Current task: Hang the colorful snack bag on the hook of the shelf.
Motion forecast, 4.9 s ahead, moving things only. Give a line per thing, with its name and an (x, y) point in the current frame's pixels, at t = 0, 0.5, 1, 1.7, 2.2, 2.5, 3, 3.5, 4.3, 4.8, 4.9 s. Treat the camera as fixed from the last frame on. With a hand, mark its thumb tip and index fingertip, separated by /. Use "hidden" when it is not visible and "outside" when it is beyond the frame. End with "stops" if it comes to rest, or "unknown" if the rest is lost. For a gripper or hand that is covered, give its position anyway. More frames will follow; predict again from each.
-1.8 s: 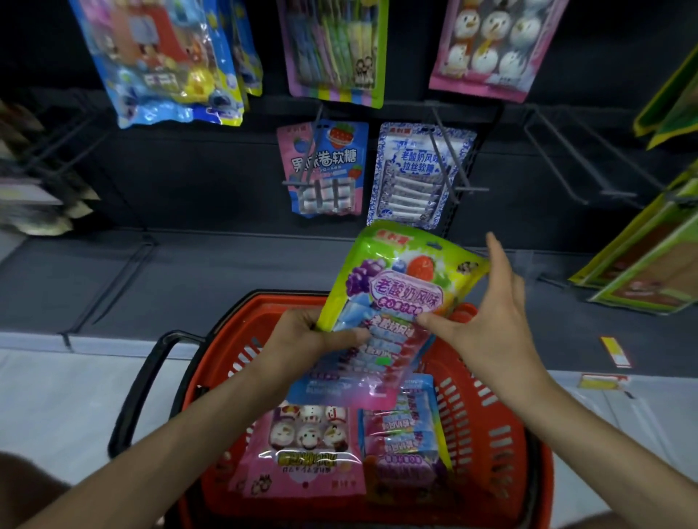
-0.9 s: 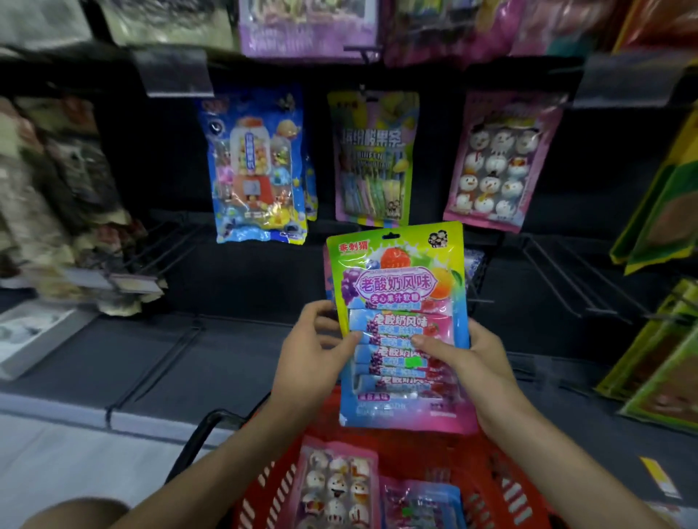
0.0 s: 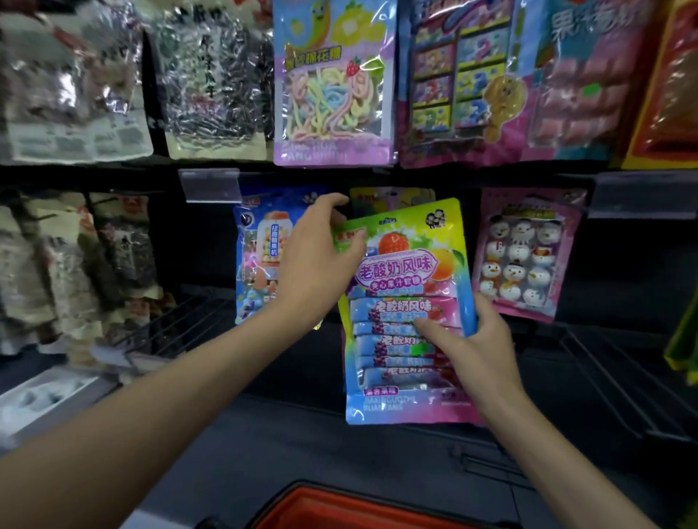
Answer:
colorful yogurt candy bag: (409, 313) (395, 294) (384, 295) (389, 293) (384, 278) (386, 265) (392, 252) (391, 247) (393, 244) (390, 252) (387, 252)
left hand: (362, 227)/(346, 197) (350, 219)/(341, 225) (349, 210)/(337, 223) (376, 287)/(321, 247) (370, 270)/(327, 233) (373, 266)/(334, 229) (386, 252)/(349, 227) (379, 247)/(347, 237) (376, 248)/(364, 249) (392, 272)/(357, 264) (388, 280)/(351, 264)
right hand: (416, 321)/(435, 305) (405, 309)/(424, 292) (402, 305)/(421, 289) (416, 292)/(427, 281) (395, 297)/(409, 250) (396, 287)/(413, 239) (398, 276)/(413, 231) (397, 260)/(419, 234) (412, 252)/(439, 235) (410, 259)/(446, 238) (410, 266)/(447, 241)

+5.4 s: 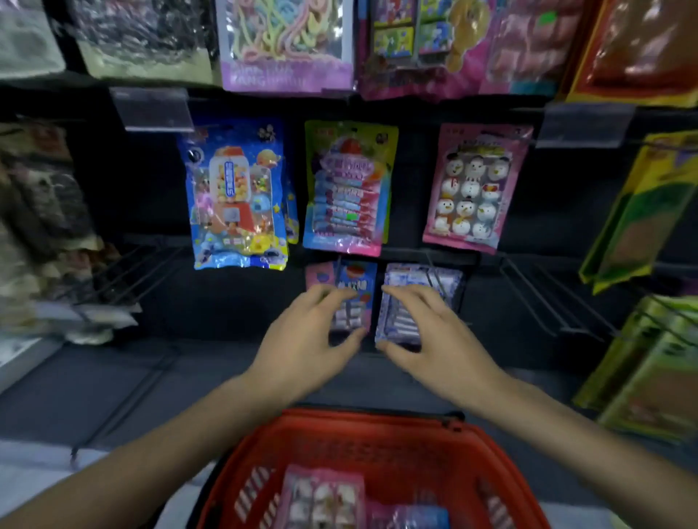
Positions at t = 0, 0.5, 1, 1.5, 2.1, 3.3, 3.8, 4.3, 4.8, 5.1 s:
colorful yogurt candy bag: (409, 518) (409, 518) (409, 518) outside outside (424, 479) (424, 409) (419, 381) (386, 349) (373, 289)
left hand: (362, 330)/(358, 291) outside/(298, 518) outside outside outside (416, 474)/(401, 480) (400, 418)/(394, 422) (391, 376)/(384, 374) (375, 377)/(369, 364) (360, 313)/(341, 294)
right hand: (377, 342)/(383, 283) outside outside outside outside (435, 446)/(431, 430) (466, 401)/(493, 340) (439, 409)/(439, 399) (408, 368)/(405, 357) (391, 302)/(393, 303)

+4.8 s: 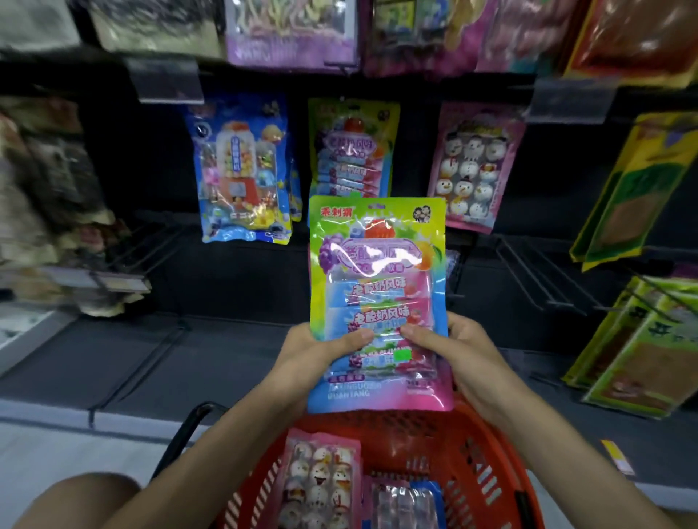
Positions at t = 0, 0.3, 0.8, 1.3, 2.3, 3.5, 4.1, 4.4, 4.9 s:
colorful yogurt candy bag: (378, 304) (371, 262) (375, 219) (361, 198) (350, 202) (355, 177) (359, 170) stops
left hand: (370, 340)/(365, 330) (358, 282)/(341, 266) (326, 151)/(301, 138) (326, 120)/(315, 125) (331, 221)/(284, 170) (352, 199)/(306, 158) (347, 181)/(319, 156) (341, 179)/(306, 160) (337, 174)/(316, 173)
right hand: (400, 332)/(399, 324) (386, 272)/(390, 275) (397, 238)/(396, 231) (383, 223)/(383, 214) (359, 219)/(368, 207) (362, 210)/(378, 155) (365, 196)/(375, 149) (364, 186)/(379, 156) (365, 176)/(390, 150)

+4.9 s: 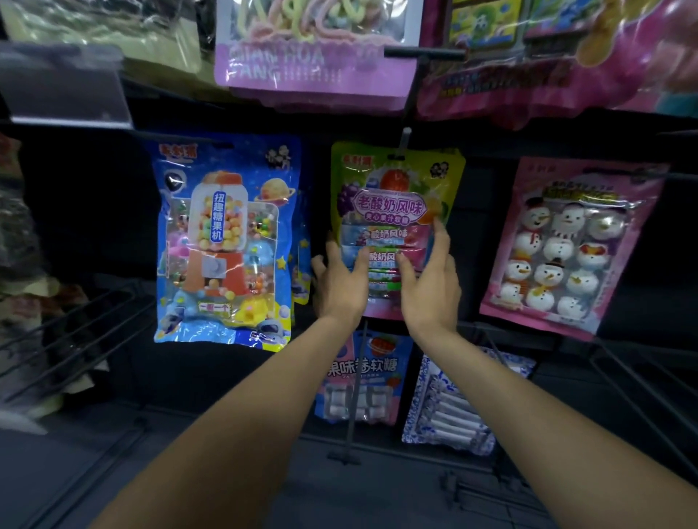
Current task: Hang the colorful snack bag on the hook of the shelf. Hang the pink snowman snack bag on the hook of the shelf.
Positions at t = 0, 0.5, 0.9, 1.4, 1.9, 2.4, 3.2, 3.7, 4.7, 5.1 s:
colorful yogurt candy bag: (393, 231) (391, 233) (388, 232) (386, 277) stops
left hand: (364, 245)/(334, 241) (372, 287)/(368, 231) (378, 309)/(373, 238) (403, 339)/(390, 264) outside outside outside outside outside outside
right hand: (407, 252)/(444, 217) (411, 266)/(419, 241) (411, 291)/(404, 248) (426, 345)/(438, 271) outside outside outside outside outside outside

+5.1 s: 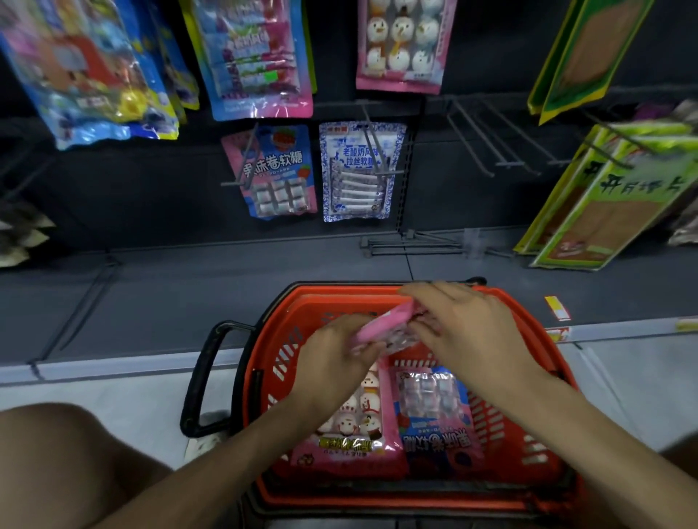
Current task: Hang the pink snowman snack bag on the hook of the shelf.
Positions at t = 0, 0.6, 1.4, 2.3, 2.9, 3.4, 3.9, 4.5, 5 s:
pink snowman marshmallow bag: (390, 327) (397, 249) (473, 82) (486, 41) (478, 33) (468, 37) (465, 28) (454, 9) (421, 1)
left hand: (382, 339)/(379, 328) (383, 272)/(379, 256) outside outside outside outside outside (412, 41)/outside (402, 32)/outside
right hand: (414, 330)/(403, 294) (427, 267)/(430, 248) (501, 71)/(496, 82) (528, 25)/(524, 50) (519, 13)/(510, 41) (509, 13)/(504, 43) (495, 20)/(490, 48) (447, 68)/outside (419, 38)/outside

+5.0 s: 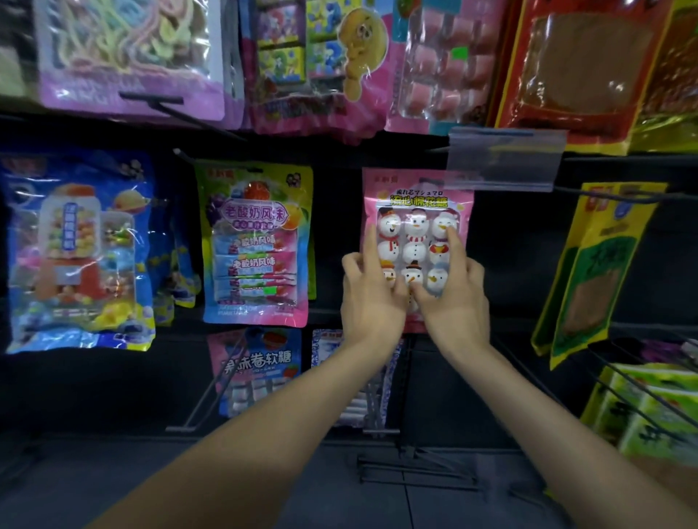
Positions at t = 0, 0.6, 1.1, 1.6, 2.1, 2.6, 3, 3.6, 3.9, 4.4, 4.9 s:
pink snowman marshmallow bag: (416, 251) (405, 232) (404, 233) (406, 234) (400, 249) stops
left hand: (398, 274)/(370, 219) (387, 263)/(366, 217) (377, 242)/(350, 228) (382, 257)/(359, 248) (383, 302)/(360, 271) outside/(320, 483) outside outside outside outside outside
right hand: (415, 279)/(454, 225) (405, 264)/(432, 215) (418, 237)/(443, 226) (422, 251)/(449, 234) (422, 302)/(452, 261) outside/(392, 478) outside outside outside outside outside

